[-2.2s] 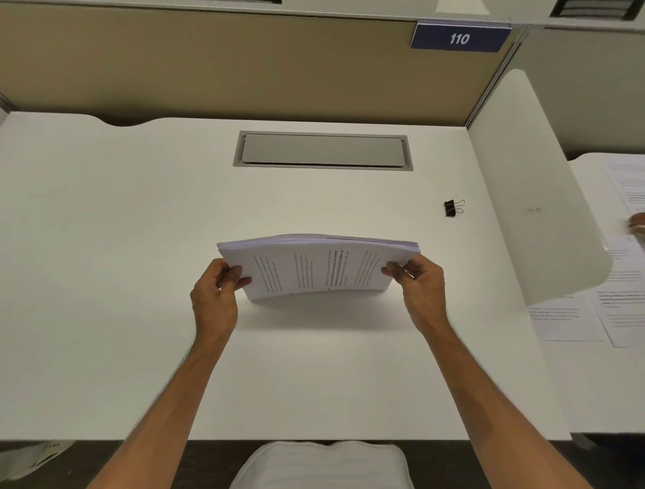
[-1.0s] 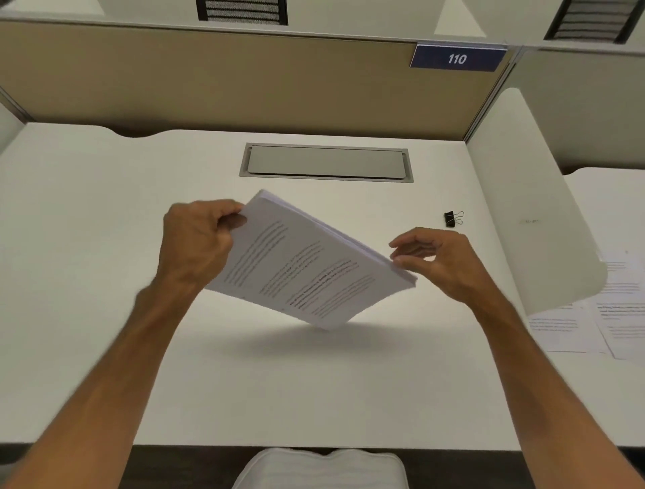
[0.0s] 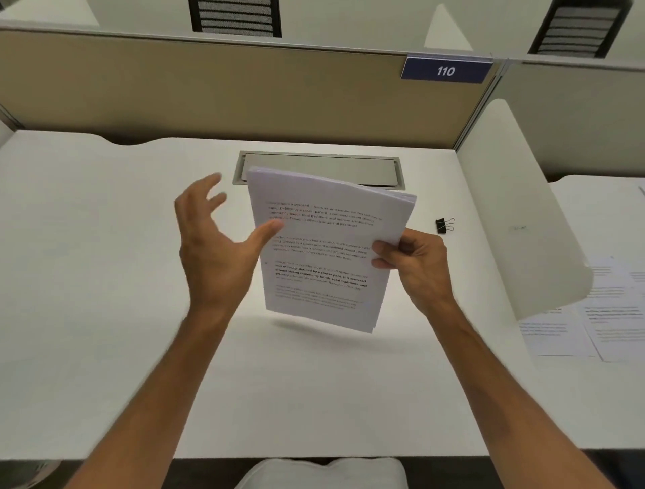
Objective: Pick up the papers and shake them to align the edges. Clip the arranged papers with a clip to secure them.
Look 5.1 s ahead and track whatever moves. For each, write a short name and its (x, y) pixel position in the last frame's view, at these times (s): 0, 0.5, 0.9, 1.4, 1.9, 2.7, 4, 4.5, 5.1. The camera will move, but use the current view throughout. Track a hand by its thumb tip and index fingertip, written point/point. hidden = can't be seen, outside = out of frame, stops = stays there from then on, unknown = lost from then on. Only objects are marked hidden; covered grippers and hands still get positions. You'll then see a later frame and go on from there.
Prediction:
stack of printed white papers: (326, 252) (323, 247) (322, 252) (319, 253) (320, 251) (319, 250) (318, 256) (327, 286) (341, 323)
left hand: (279, 219)/(222, 179) (264, 231)/(263, 224) (259, 235)/(271, 227) (265, 245)/(270, 235) (282, 249)/(263, 238) (254, 258)/(265, 251) (258, 269)/(254, 254) (265, 270)/(267, 266) (289, 239)/(289, 240)
right hand: (376, 247)/(374, 228) (375, 247)/(374, 229) (382, 243)/(379, 228) (373, 252)/(369, 235) (368, 250)/(372, 234) (375, 251)/(371, 241) (373, 262)/(367, 245) (381, 271)/(372, 261) (393, 305)/(382, 297)

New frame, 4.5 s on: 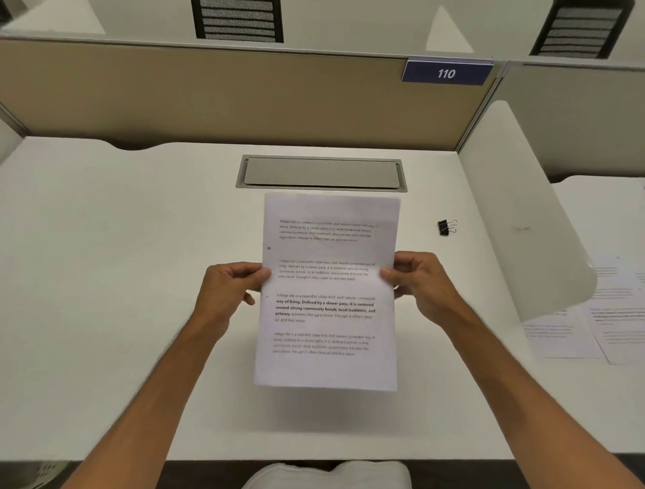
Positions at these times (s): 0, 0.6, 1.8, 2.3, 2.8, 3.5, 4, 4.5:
stack of printed white papers: (329, 287) (343, 324) (392, 329) (396, 323) (395, 321) (393, 320) stops
black binder clip: (443, 228) (443, 228) (443, 228) (447, 226) (418, 229) (373, 249) (365, 252) (358, 252)
left hand: (267, 273)/(269, 268) (291, 241)/(291, 243) (354, 265)/(351, 261) (355, 264)/(352, 261) (355, 264)/(352, 260) (355, 262)/(349, 260) stops
right hand: (383, 273)/(373, 263) (395, 306)/(384, 299) (450, 246)/(450, 249) (452, 219)/(453, 223) (419, 222)/(424, 224) (373, 247)/(371, 236) (364, 249)/(363, 239) (357, 250)/(356, 239)

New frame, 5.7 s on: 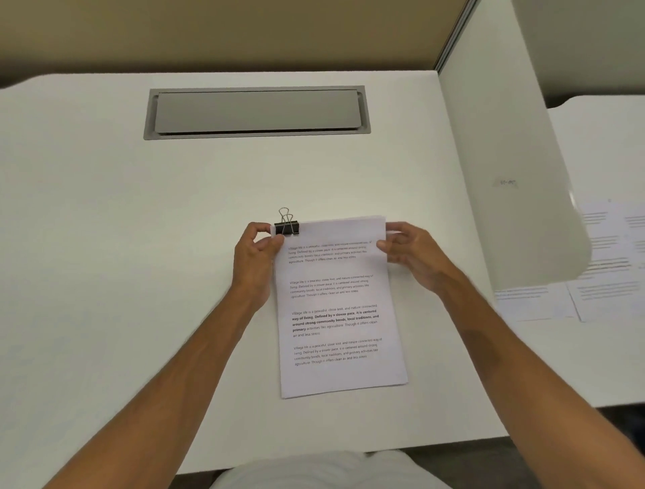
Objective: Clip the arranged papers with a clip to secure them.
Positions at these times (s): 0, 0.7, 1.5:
stack of printed white papers: (336, 302) (355, 253) (413, 202)
black binder clip: (287, 227) (298, 173) (373, 128)
left hand: (281, 238)/(275, 235) (291, 242)/(295, 238) (362, 208)/(358, 201)
right hand: (378, 247)/(380, 230) (400, 258)/(397, 241) (473, 204)/(465, 195)

